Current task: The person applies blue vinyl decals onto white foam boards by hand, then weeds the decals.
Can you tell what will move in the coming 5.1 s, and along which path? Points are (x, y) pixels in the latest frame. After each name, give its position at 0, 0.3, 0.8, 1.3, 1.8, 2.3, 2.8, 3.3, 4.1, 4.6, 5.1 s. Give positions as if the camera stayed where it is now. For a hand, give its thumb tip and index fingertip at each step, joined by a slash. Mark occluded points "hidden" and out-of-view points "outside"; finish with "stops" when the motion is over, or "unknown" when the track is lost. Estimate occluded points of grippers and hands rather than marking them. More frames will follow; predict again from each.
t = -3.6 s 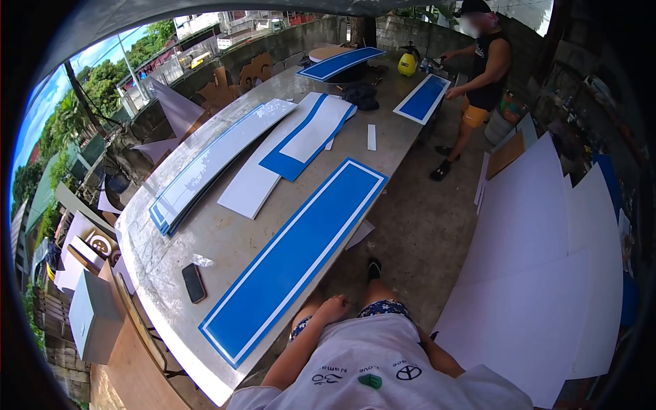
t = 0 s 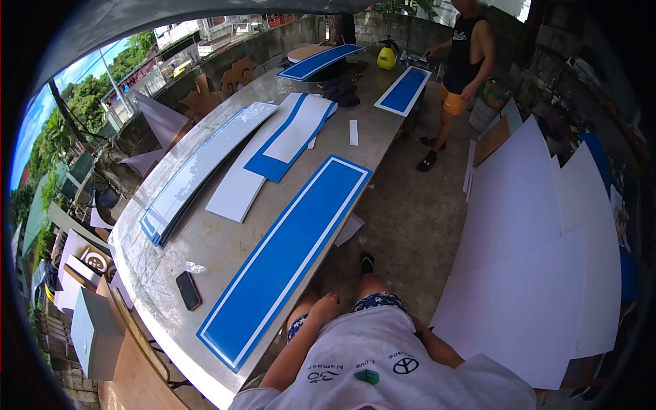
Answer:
foam board with blue vinyl and white border: (288, 252) (288, 252) (288, 252) (288, 252) (288, 252) (288, 252) (288, 252) (307, 251) (318, 227) (323, 202) (323, 202)
left hand: (342, 307)/(339, 301) (332, 310)/(329, 307) (335, 311)/(331, 308) (337, 304)/(334, 302) (336, 313)/(339, 305) (341, 288)/(338, 281) (283, 204)/(278, 201) (279, 217)/(275, 221) (296, 173)/(295, 180) unknown
right hand: (400, 321)/(398, 315) (398, 321)/(397, 320) (397, 321)/(397, 320) (396, 322)/(397, 320) (396, 324)/(396, 320) (394, 317)/(396, 317) (380, 185)/(380, 180) (353, 169)/(355, 168) (350, 192)/(350, 188) unknown

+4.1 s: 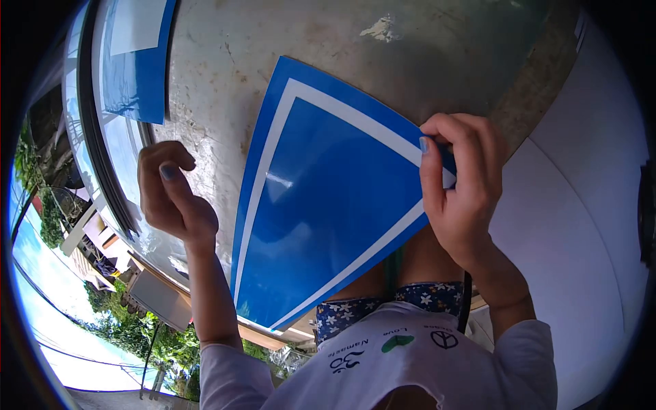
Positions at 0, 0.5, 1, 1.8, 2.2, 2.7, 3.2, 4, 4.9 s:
foam board with blue vinyl and white border: (323, 200) (317, 179) stops

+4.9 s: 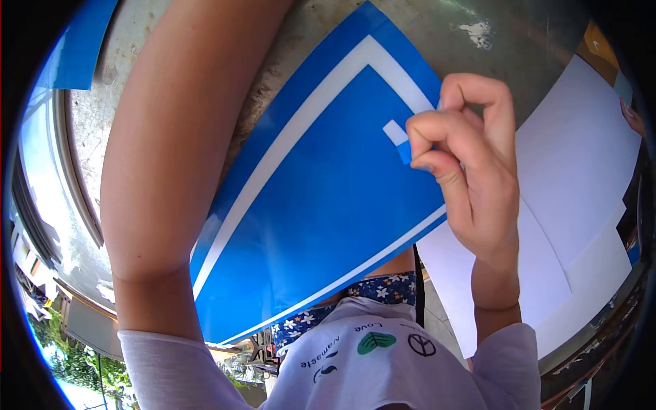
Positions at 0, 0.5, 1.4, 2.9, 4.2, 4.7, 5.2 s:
foam board with blue vinyl and white border: (313, 205) (313, 205) (335, 262) (344, 254) (345, 263) stops

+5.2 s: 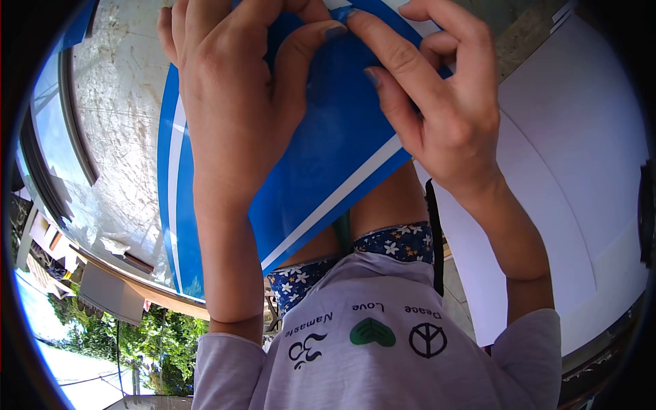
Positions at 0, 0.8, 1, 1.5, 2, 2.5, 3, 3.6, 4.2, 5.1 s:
foam board with blue vinyl and white border: (308, 152) (308, 154) (309, 153) (307, 149) (330, 135) (324, 140) (312, 84) (325, 49) (314, 51) (307, 57)
left hand: (303, 31)/(298, 20) outside outside outside outside (301, 0)/outside (298, 71)/(274, 24) (319, 84)/(295, 38) (312, 88)/(287, 39) (322, 84)/(293, 68)
right hand: (378, 65)/(360, 21) (359, 65)/(350, 13) (364, 61)/(351, 15) (358, 42)/outside (518, 64)/(513, 44) (431, 90)/(435, 72) (396, 69)/(420, 57) (410, 83)/(429, 57) (402, 72)/(421, 62) (401, 82)/(415, 59)

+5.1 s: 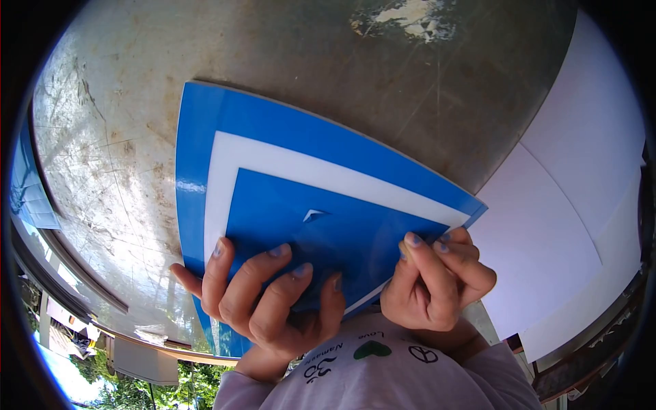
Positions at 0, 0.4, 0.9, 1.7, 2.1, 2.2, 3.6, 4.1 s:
foam board with blue vinyl and white border: (311, 248) (309, 249) (308, 248) (310, 262) (312, 263) (313, 263) (338, 327) (339, 327)
left hand: (331, 272)/(307, 280) (328, 272)/(301, 277) (325, 274)/(295, 273) (321, 266)/(292, 260) unknown
right hand: (396, 237)/(409, 236) (392, 238)/(407, 236) (398, 238)/(411, 229) (401, 237)/(418, 230) (395, 236)/(413, 228) (395, 236)/(413, 228) (442, 258)/(458, 247) (439, 261)/(456, 248)

